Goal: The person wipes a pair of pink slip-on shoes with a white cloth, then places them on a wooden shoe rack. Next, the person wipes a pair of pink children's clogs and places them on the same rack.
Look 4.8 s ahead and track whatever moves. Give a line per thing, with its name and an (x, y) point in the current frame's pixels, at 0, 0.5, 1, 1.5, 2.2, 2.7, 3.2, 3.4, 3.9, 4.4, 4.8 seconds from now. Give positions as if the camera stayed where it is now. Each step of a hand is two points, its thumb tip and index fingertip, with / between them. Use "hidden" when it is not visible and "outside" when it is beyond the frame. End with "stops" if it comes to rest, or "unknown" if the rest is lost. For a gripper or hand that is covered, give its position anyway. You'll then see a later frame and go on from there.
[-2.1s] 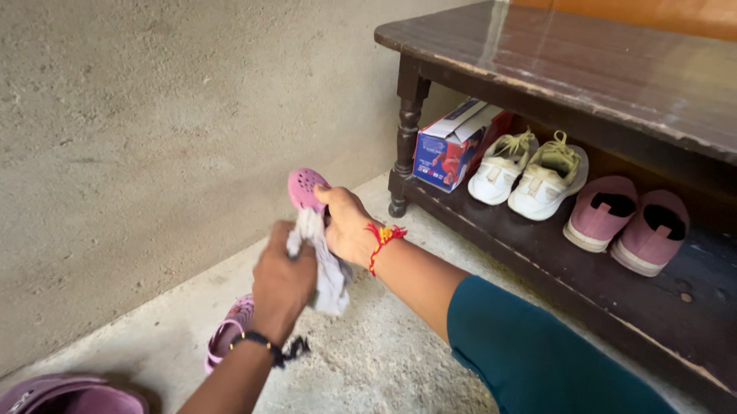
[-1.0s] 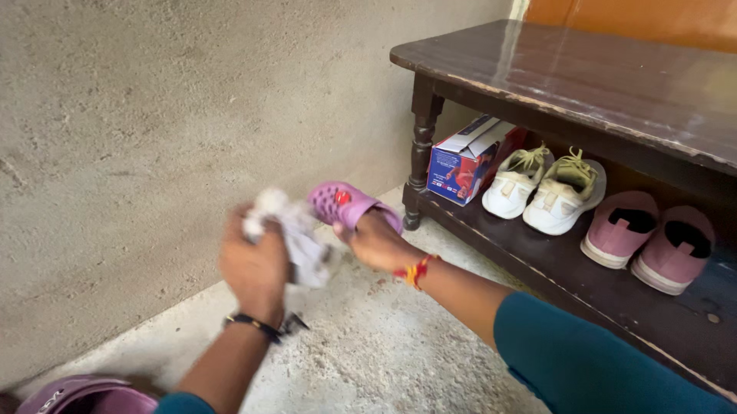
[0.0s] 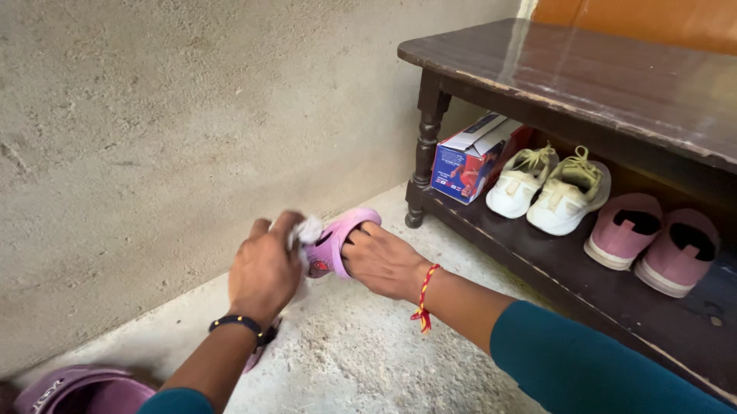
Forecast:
white cloth: (304, 236) (320, 234) (331, 220) (307, 218) (300, 223) (322, 219) (314, 229) (338, 251) (320, 234) (348, 246) (295, 217)
small pink child's clog: (339, 241) (340, 242) (337, 253) (329, 246) (340, 222) (351, 223) (332, 215) (341, 220) (343, 234) (334, 202) (330, 224)
left hand: (297, 238)/(302, 212) (316, 255)/(325, 224) (315, 245)/(335, 211) (304, 229)/(311, 200) (293, 221)/(293, 197) (315, 237)/(324, 205) (301, 224)/(303, 197) (327, 243)/(328, 216) (310, 228)/(310, 203) (336, 272)/(346, 232) (288, 213)/(283, 186)
right hand: (362, 267)/(361, 264) (359, 268)/(358, 263) (354, 274)/(349, 268) (352, 269)/(353, 266) (347, 257)/(355, 246) (339, 254)/(332, 241) (329, 243)/(320, 228) (341, 235)/(330, 224) (329, 216)/(327, 220) (357, 197)/(352, 206) (336, 200)/(332, 210)

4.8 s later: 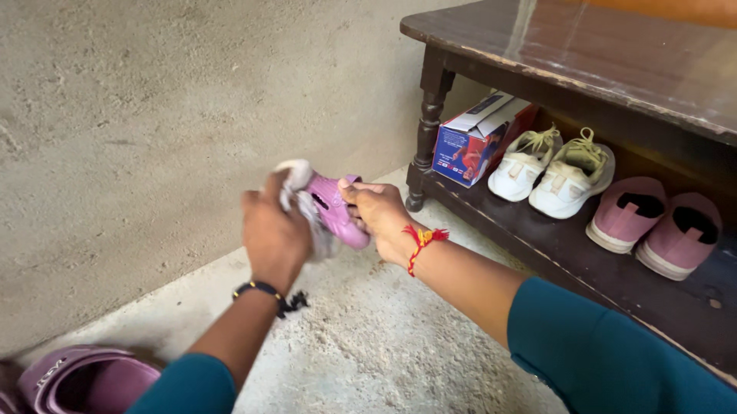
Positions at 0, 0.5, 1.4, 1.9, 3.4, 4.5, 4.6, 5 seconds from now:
white cloth: (302, 201) (295, 199) (332, 227) (329, 231) (322, 230) (322, 262) (336, 265) (321, 269)
small pink child's clog: (335, 209) (338, 214) (346, 201) (362, 205) (348, 225) (342, 237) (349, 237) (336, 239)
left hand: (294, 197)/(289, 170) (289, 199)/(284, 178) (322, 206)/(319, 188) (317, 202)/(310, 192) (326, 213)/(319, 195) (310, 207)/(309, 195) (323, 219)/(320, 206) (307, 216)/(302, 198)
right hand: (341, 185)/(337, 195) (346, 194)/(341, 202) (343, 219)/(348, 221) (375, 237)/(358, 226) (351, 227)/(344, 208) (356, 243)/(330, 218) (352, 237)/(336, 216) (339, 240)/(325, 220)

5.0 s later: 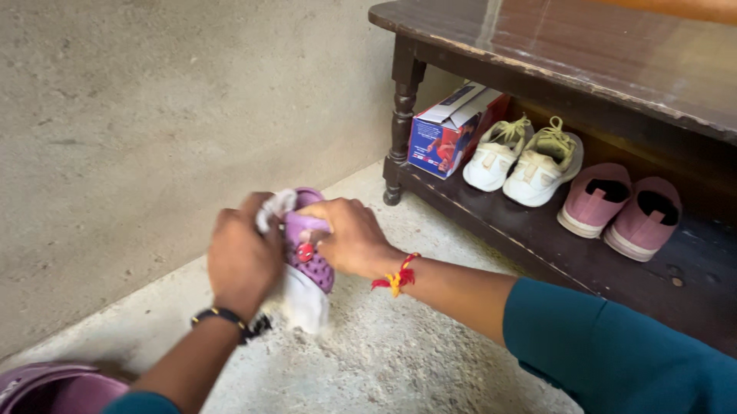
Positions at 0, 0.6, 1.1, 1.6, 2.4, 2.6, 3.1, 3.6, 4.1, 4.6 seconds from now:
white cloth: (293, 270) (301, 228) (305, 223) (336, 248) (294, 296) (255, 312) (273, 342) (267, 357) (208, 382) (213, 393)
small pink child's clog: (307, 239) (328, 214) (323, 204) (307, 189) (296, 226) (303, 252) (315, 290) (310, 285) (325, 296) (325, 296)
small pink child's clog: (215, 324) (215, 324) (215, 324) (215, 324) (215, 324) (215, 324) (215, 324) (215, 324) (206, 280) (205, 301)
left hand: (275, 217)/(270, 197) (288, 201)/(282, 181) (296, 199)/(285, 180) (312, 215)/(301, 192) (281, 242)/(275, 226) (252, 267)/(248, 257) (274, 297)/(272, 287) (270, 305)/(259, 290) (209, 323)/(197, 314) (224, 333)/(220, 328)
right hand: (310, 240)/(296, 220) (331, 203)/(336, 205) (322, 188)/(311, 190) (334, 185)/(325, 185) (312, 211)/(317, 219) (318, 233)/(322, 236) (335, 282)/(332, 283) (312, 284)/(331, 280) (235, 323)/(224, 312) (257, 338)/(266, 337)

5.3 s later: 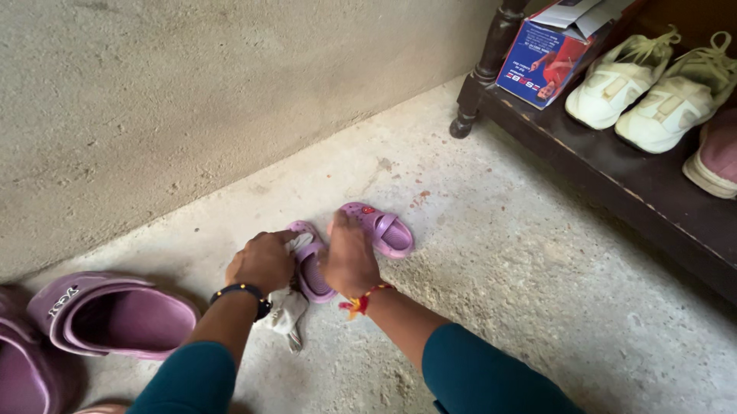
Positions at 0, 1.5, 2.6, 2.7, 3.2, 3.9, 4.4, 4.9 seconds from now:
white cloth: (286, 305) (286, 181) (361, 279) (360, 284) (325, 206) (308, 214) (285, 222) (279, 215)
small pink child's clog: (311, 262) hidden (399, 253) (404, 252) (419, 280) (381, 282) hidden hidden
left hand: (289, 256)/(300, 231) (279, 160)/(267, 139) (341, 214)/(341, 188) (349, 219)/(349, 195) (324, 207)/(320, 180) (305, 206)/(300, 182) (280, 173)/(270, 150) (269, 178)/(266, 157)
right hand: (321, 252)/(329, 238) (317, 186)/(298, 181) (367, 196)/(344, 199) (371, 197)/(347, 201) (362, 194)/(339, 201) (339, 195)/(319, 202) (311, 233)/(307, 225) (325, 253)/(326, 248)

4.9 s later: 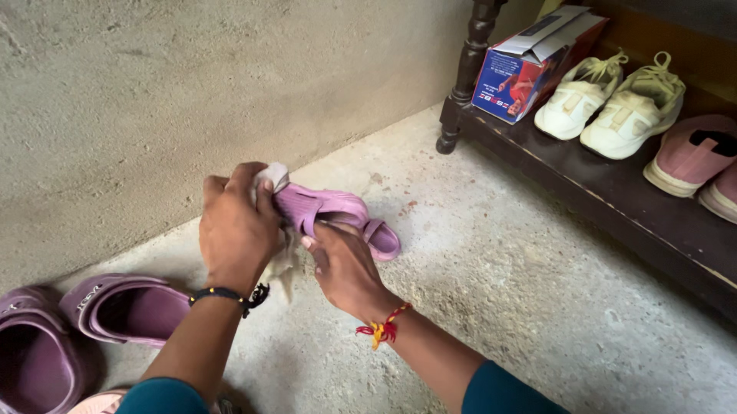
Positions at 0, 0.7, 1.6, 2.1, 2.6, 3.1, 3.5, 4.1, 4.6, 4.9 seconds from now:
white cloth: (276, 213) (294, 207) (308, 210) (328, 243) (295, 203) (266, 191) (323, 213) (320, 212) (281, 181) (304, 206)
small pink child's clog: (317, 208) (330, 206) (335, 218) (344, 201) (336, 194) (322, 205) (342, 202) (342, 204) (316, 204) (322, 192)
left hand: (269, 183)/(266, 168) (285, 195)/(285, 166) (326, 227)/(304, 170) (317, 265)/(315, 215) (291, 218)/(270, 166) (287, 196)/(244, 178) (324, 235)/(321, 195) (330, 238)/(321, 196) (294, 194)/(272, 159) (317, 220)/(300, 186)
right hand: (314, 245)/(316, 241) (320, 238)/(311, 223) (356, 188)/(313, 206) (375, 180)/(332, 198) (320, 213)/(318, 200) (302, 233)/(301, 214) (357, 191)/(327, 200) (360, 190)/(322, 193) (335, 186)/(303, 196) (338, 182)/(305, 189)

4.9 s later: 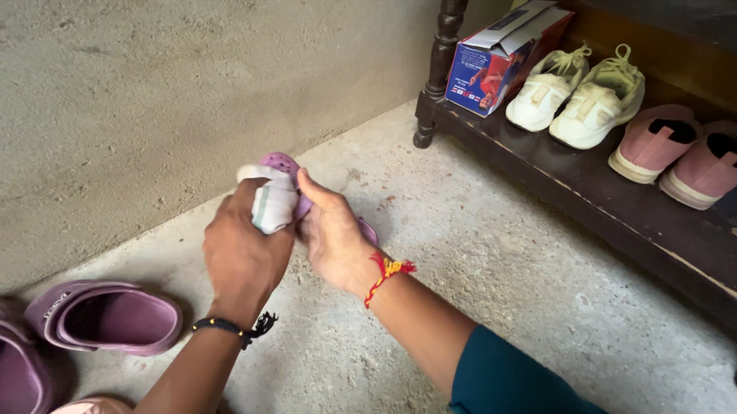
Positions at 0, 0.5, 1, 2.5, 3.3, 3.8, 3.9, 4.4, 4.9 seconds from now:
white cloth: (271, 198) (270, 182) (237, 120) (354, 158) (372, 178) (375, 179) (368, 181) (325, 189) (328, 170)
small pink child's clog: (289, 184) (310, 201) (315, 152) (390, 172) (395, 182) (397, 187) (391, 186) (353, 164) (361, 160)
left hand: (284, 211)/(266, 178) (282, 196)/(269, 167) (258, 132)/(224, 109) (357, 197)/(354, 137) (364, 211)/(383, 161) (372, 215)/(390, 170) (362, 215)/(379, 168) (341, 218)/(321, 174) (341, 184)/(321, 148)
right hand: (304, 173)/(273, 182) (288, 226)/(283, 217) (311, 218)/(306, 159) (364, 236)/(364, 196) (366, 237)/(357, 204) (363, 244)/(357, 192) (363, 246)/(358, 191) (341, 205)/(328, 172) (362, 161)/(348, 162)

